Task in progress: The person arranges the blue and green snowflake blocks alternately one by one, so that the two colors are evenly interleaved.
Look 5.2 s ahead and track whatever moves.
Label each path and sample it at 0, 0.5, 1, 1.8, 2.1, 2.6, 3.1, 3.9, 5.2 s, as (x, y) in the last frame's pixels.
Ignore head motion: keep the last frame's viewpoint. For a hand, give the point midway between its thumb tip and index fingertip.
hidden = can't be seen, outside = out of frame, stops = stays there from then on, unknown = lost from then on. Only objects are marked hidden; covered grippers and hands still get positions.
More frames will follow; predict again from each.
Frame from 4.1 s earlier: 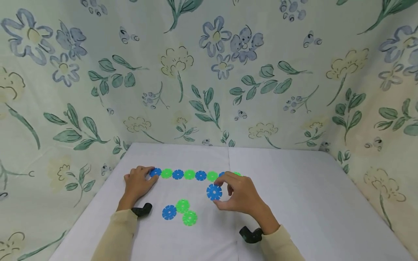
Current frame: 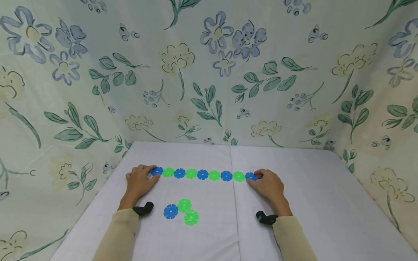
right hand: (256, 179) (256, 179) (256, 178) (257, 170) (253, 165) (237, 165) (219, 176) (202, 190) (193, 217)

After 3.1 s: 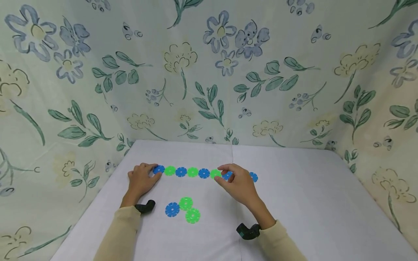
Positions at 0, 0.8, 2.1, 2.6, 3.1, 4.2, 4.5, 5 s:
right hand: (220, 175) (203, 188) (194, 215) (194, 213) (194, 216) stops

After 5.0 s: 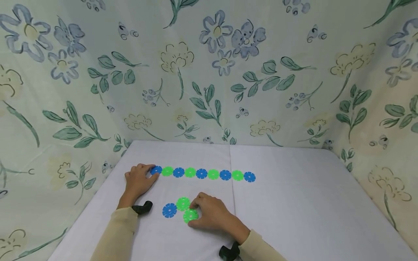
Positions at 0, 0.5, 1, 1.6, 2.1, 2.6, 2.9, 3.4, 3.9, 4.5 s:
green snowflake block: (191, 217) (191, 216) (189, 213) (191, 206) (199, 194) (210, 183) (221, 174) (246, 159) (261, 157) (265, 162)
right hand: (191, 219) (192, 218) (189, 216) (192, 208) (200, 196) (212, 185) (223, 176) (249, 161) (264, 157) (270, 163)

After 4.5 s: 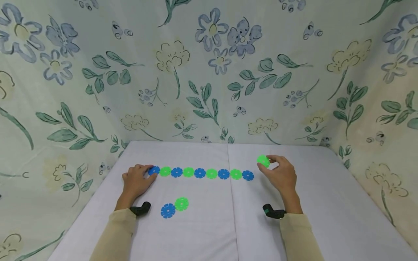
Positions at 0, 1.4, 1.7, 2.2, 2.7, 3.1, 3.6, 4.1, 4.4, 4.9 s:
green snowflake block: (263, 161) (260, 175) stops
right hand: (268, 161) (265, 176) (265, 176) (264, 176) (264, 176) (264, 176) (266, 172) (258, 166) (247, 161) (222, 157)

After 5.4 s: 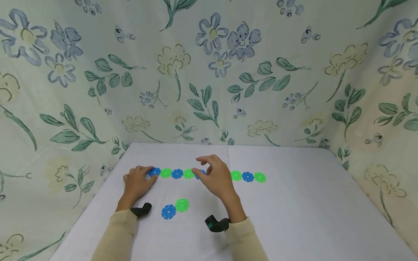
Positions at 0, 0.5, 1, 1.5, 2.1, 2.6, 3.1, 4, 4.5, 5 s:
right hand: (197, 166) (179, 179) (173, 192) (169, 203) (169, 213) stops

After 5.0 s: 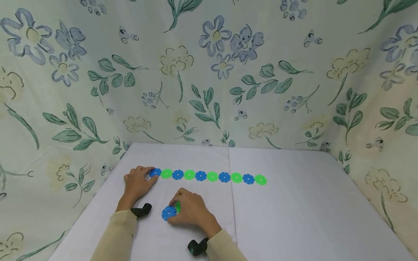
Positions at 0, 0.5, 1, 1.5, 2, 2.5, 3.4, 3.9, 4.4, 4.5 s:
blue snowflake block: (169, 213) (169, 213) (172, 206) (176, 199) (181, 190) (197, 178) (240, 164) (258, 165) (270, 166) (272, 167)
right hand: (171, 215) (170, 214) (174, 207) (179, 200) (183, 193) (200, 180) (244, 165) (263, 166) (275, 167) (277, 167)

